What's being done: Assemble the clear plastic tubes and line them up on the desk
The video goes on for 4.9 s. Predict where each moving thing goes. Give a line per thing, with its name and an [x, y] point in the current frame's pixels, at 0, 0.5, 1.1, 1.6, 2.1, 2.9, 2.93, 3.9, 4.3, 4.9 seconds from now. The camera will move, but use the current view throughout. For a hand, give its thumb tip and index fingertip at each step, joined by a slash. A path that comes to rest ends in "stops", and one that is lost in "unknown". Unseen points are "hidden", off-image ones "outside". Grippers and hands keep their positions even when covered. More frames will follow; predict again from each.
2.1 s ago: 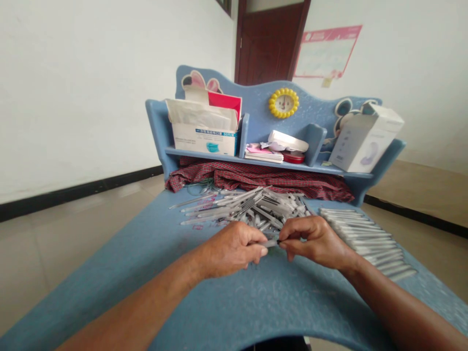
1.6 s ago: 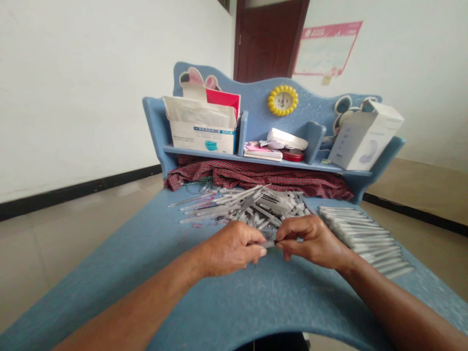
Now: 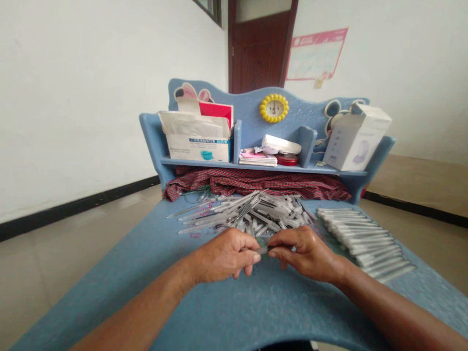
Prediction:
left hand: [260, 260]/[256, 273] [261, 259]/[258, 271] [262, 253]/[260, 262] [264, 267]/[263, 277] [264, 259]/[255, 272] [260, 253]/[257, 264] [261, 253]/[257, 263] [260, 253]/[255, 262] [258, 247]/[253, 264] [258, 247]/[252, 265]
right hand: [271, 255]/[268, 258] [270, 252]/[268, 254] [270, 242]/[281, 260] [274, 258]/[271, 263] [268, 251]/[277, 270] [270, 239]/[280, 262] [270, 238]/[279, 262] [272, 233]/[281, 258] [275, 236]/[284, 254] [272, 230]/[282, 252]

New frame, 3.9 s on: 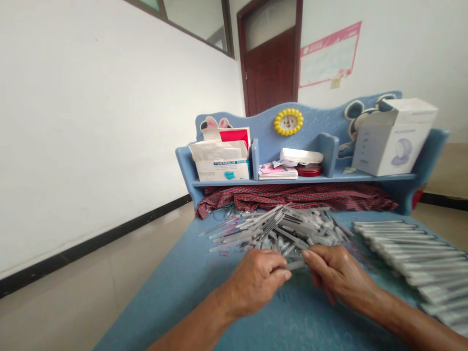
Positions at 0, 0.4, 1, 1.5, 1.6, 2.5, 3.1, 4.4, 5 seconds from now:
clear plastic pen tube: [292, 266] [291, 263] [291, 263] [290, 257] [290, 257] [283, 260] [283, 266] [272, 270] [274, 268]
left hand: [290, 274]/[285, 285] [287, 268]/[283, 287] [286, 267]/[282, 288] [289, 264]/[288, 272] [288, 265]/[287, 273] [281, 266]/[279, 270] [283, 273]/[276, 269] [279, 246]/[281, 250] [281, 254]/[284, 258]
right hand: [301, 253]/[314, 282] [304, 256]/[317, 278] [301, 249]/[314, 275] [311, 227]/[311, 258] [309, 232]/[312, 258] [303, 252]/[307, 252] [302, 258]/[303, 262] [308, 238]/[302, 236] [304, 246]/[302, 250]

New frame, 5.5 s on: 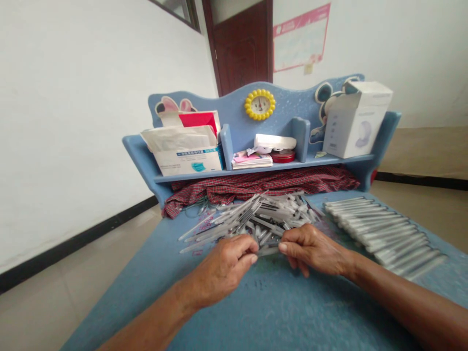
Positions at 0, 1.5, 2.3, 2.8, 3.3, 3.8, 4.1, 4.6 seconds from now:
clear plastic pen tube: [262, 253] [262, 250] [263, 252] [262, 252] [241, 271] stops
left hand: [255, 258]/[258, 262] [257, 256]/[260, 258] [257, 258]/[262, 260] [253, 256]/[257, 258] [233, 226]/[233, 226] [228, 226]/[226, 228] [229, 227]/[227, 229] [223, 219]/[222, 222]
right hand: [278, 252]/[294, 265] [279, 237]/[291, 257] [275, 246]/[288, 256] [273, 242]/[283, 258] [269, 233]/[263, 233] [259, 232]/[258, 234] [257, 233]/[258, 236] [253, 252]/[261, 244]

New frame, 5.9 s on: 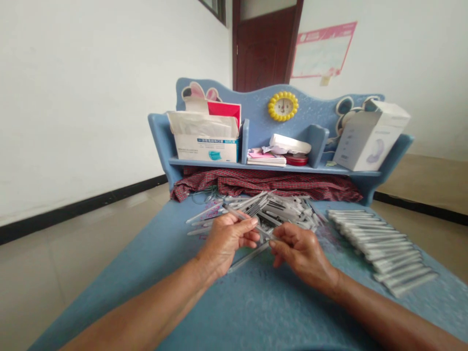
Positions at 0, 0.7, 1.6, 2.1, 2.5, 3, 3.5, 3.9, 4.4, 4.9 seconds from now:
clear plastic pen tube: [249, 223] [255, 222] [252, 223] [251, 222] [254, 227] [260, 265] [350, 256] [408, 250] [379, 228] hidden
left hand: [258, 221]/[251, 221] [258, 218]/[253, 219] [256, 217]/[251, 220] [256, 219]/[251, 220] [258, 222]/[255, 222] [269, 231]/[257, 244] [270, 240]/[253, 257] [269, 247]/[257, 258] [261, 246]/[252, 256] [259, 240]/[251, 250]
right hand: [271, 243]/[274, 245] [270, 240]/[273, 241] [265, 245]/[271, 251] [270, 243]/[275, 250] [268, 246]/[273, 250] [270, 259]/[259, 255] [358, 236]/[351, 241] [414, 236]/[414, 244] [379, 215]/[374, 217] [364, 218]/[363, 219]

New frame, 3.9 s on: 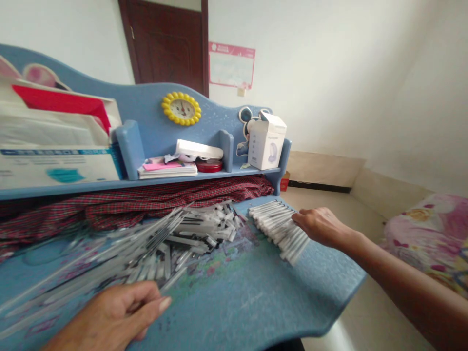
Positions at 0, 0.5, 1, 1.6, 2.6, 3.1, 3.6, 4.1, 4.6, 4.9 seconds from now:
clear plastic pen tube: [172, 281] [172, 281] [172, 281] [154, 308] [157, 287] [159, 290] [162, 295] [161, 304] [163, 316] [160, 320]
clear plastic pen tube: [298, 234] [282, 221] hidden hidden hidden hidden hidden hidden hidden hidden
left hand: [170, 299]/[149, 327] [160, 302]/[145, 326] [149, 299]/[133, 324] [140, 327]/[130, 345] [149, 308]/[150, 309] [150, 313]/[153, 317] [152, 318]/[162, 323] [148, 329]/[151, 342] [139, 350]/outside outside
right hand: [299, 221]/[301, 227] [280, 211]/[279, 214] [271, 218]/[271, 218] [212, 251]/[214, 251] [214, 279]/[211, 280] [199, 271]/[193, 275] [185, 274]/[197, 266] [188, 284]/[195, 281] [192, 295]/[201, 289] [189, 297]/[200, 289]

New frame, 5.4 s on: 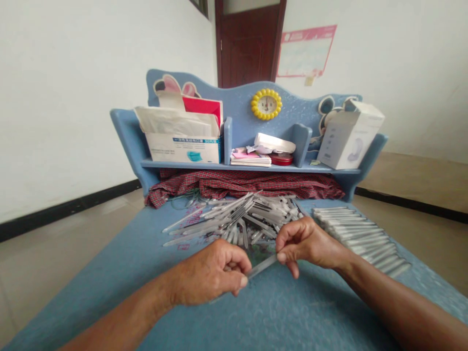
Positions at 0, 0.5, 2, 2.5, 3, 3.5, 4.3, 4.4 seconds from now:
clear plastic pen tube: [258, 269] [257, 268] [252, 245] [253, 244] [261, 246] [262, 235] hidden hidden
left hand: [246, 287]/[249, 291] [243, 284]/[245, 288] [243, 252]/[246, 257] [242, 250]/[246, 250] [254, 256]/[256, 256] [252, 241]/[252, 245] [249, 217]/[243, 223] [247, 216]/[242, 223]
right hand: [278, 261]/[280, 258] [276, 264]/[282, 266] [268, 234]/[279, 250] [267, 234]/[278, 248] [269, 235]/[280, 250] [271, 225]/[281, 245] [301, 208]/[292, 204] [299, 211]/[288, 206]

